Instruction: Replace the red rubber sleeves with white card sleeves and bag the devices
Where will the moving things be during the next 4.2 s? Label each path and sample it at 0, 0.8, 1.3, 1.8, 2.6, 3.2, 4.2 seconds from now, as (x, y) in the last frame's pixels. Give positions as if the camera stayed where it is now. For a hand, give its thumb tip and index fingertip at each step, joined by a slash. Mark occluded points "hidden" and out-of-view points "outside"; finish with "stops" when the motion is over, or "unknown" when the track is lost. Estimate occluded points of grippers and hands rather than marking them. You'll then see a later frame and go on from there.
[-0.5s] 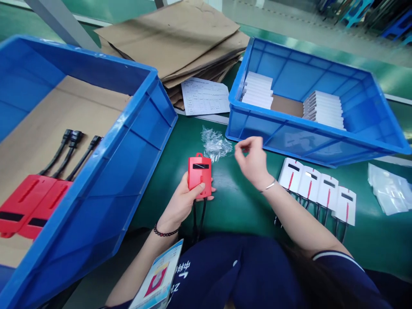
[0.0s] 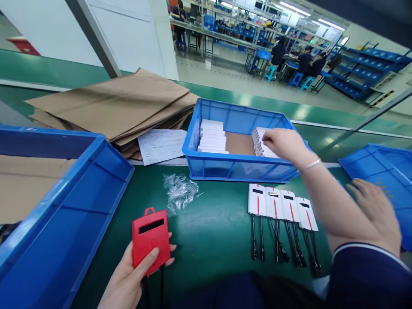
red device with two black cables: (151, 242) (151, 234) (175, 247) (186, 245) (153, 246) (158, 243) (187, 236)
plain white back cover: hidden (282, 135) (204, 222) (207, 219) (202, 203) (202, 228) (215, 226)
white front cover with window and slot: hidden hidden hidden hidden hidden (202, 218) (212, 218)
left hand: (160, 241)/(155, 227) (162, 236)/(163, 221) (184, 261)/(195, 240) (199, 259)/(203, 251) (174, 250)/(177, 237) (173, 251)/(177, 238) (199, 246)/(198, 241)
right hand: (263, 150)/(259, 150) (291, 134)/(287, 117) (214, 212)/(213, 197) (197, 207)/(208, 202) (211, 215)/(211, 208) (217, 225)/(211, 220) (228, 217)/(227, 220)

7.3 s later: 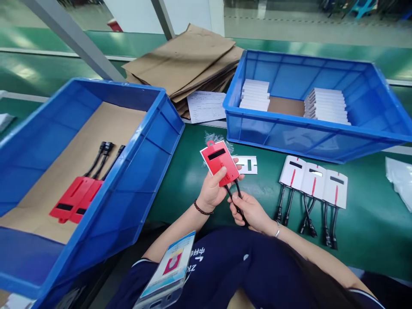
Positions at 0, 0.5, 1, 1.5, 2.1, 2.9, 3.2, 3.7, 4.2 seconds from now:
red device with two black cables: (220, 162) (198, 164) (218, 168) (234, 173) (235, 174) (237, 178) (226, 175) (219, 169) (227, 162)
plain white back cover: (218, 161) (201, 164) (218, 168) hidden hidden hidden hidden hidden hidden
white front cover with window and slot: (243, 165) (241, 166) (249, 176) (236, 172) (235, 174) (238, 178) (226, 175) (219, 169) (227, 162)
left hand: (228, 166)/(231, 159) (204, 166)/(207, 157) (212, 163)/(228, 164) (224, 166)/(241, 167) (223, 162)/(242, 164) (240, 186)/(240, 176) (227, 180)/(229, 172) (218, 175)/(222, 168) (212, 174)/(225, 173)
right hand: (230, 193)/(229, 201) (254, 176)/(247, 165) (259, 158)/(258, 153) (239, 151)/(234, 151) (236, 153)/(231, 152) (237, 161)/(233, 162) (232, 170)/(237, 157) (227, 177)/(239, 181) (237, 174)/(241, 185)

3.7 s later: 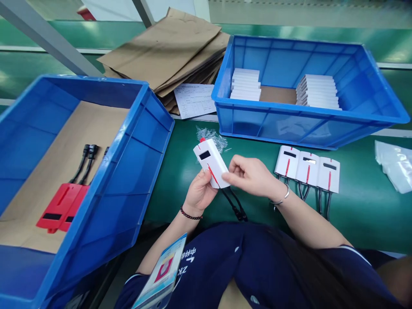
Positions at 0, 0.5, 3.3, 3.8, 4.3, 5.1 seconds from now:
red device with two black cables: (212, 164) (221, 156) (288, 170) stops
white front cover with window and slot: (212, 164) (220, 156) (288, 170) stops
red device with two black cables: hidden hidden (66, 232) (181, 197) (189, 221) (170, 184)
left hand: (212, 170)/(216, 163) (205, 169)/(220, 168) (7, 264)/(65, 233) (164, 214)/(199, 187) unknown
right hand: (221, 172)/(234, 175) (231, 168)/(237, 178) (247, 236)/(248, 210) (214, 232)/(213, 199) (180, 270)/(172, 223) (168, 219)/(181, 222)

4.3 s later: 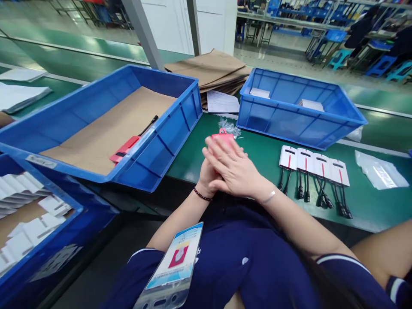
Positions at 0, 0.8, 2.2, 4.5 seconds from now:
red device with two black cables: (223, 143) (207, 133) (236, 144) (216, 117)
right hand: (210, 178)/(210, 147) (202, 154)/(205, 165) (238, 138)/(240, 139) (325, 82)/(319, 85)

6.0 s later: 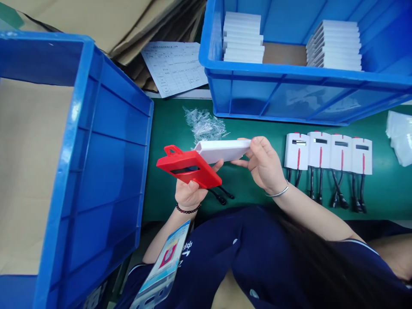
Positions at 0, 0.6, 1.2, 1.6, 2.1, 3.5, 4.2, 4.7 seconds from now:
plain white back cover: (223, 152) (236, 160) (237, 167) (233, 159) (210, 157) (193, 156) (188, 168) (183, 159)
red device with two black cables: (189, 169) (206, 166) (207, 167) (212, 157) (204, 143) (195, 154) (192, 168) (185, 159)
white front cover with window and slot: (223, 143) (236, 154) (238, 148) (238, 148) (238, 148) (250, 153) (249, 167) (248, 180)
left hand: (196, 179)/(193, 158) (211, 173)/(209, 164) (209, 173)/(213, 167) (210, 158)/(217, 152) (190, 149)/(206, 139) (180, 150)/(204, 145) (171, 158)/(203, 162) (180, 160)/(194, 149)
right hand: (249, 140)/(249, 149) (253, 152)/(251, 157) (253, 164)/(255, 146) (246, 163)/(238, 137) (226, 176)/(226, 182) (266, 146)/(265, 145) unknown

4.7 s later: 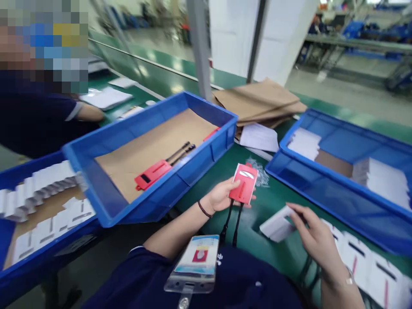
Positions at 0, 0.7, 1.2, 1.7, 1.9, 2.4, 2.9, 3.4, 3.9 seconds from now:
red device with two black cables: (243, 184) (264, 202) (266, 203) (268, 205) (270, 205) (271, 208) (270, 207) (261, 202) (259, 194)
white front cover with window and slot: (278, 224) (269, 202) (269, 203) (271, 204) (275, 206) (275, 208) (273, 206) (266, 201) (263, 194)
left hand: (243, 182)/(250, 182) (257, 188)/(273, 197) (268, 204)/(273, 194) (271, 211)/(271, 200) (269, 215)/(270, 204) (269, 224)/(270, 208) (264, 214)/(266, 209) (257, 205)/(257, 200) (259, 203)/(257, 197)
right hand: (292, 216)/(285, 209) (272, 184)/(268, 183) (272, 185)/(268, 182) (276, 189)/(272, 181) (283, 193)/(274, 186) (284, 193)/(274, 190) (282, 189)/(273, 186) (269, 198)/(275, 210) (261, 208)/(271, 217)

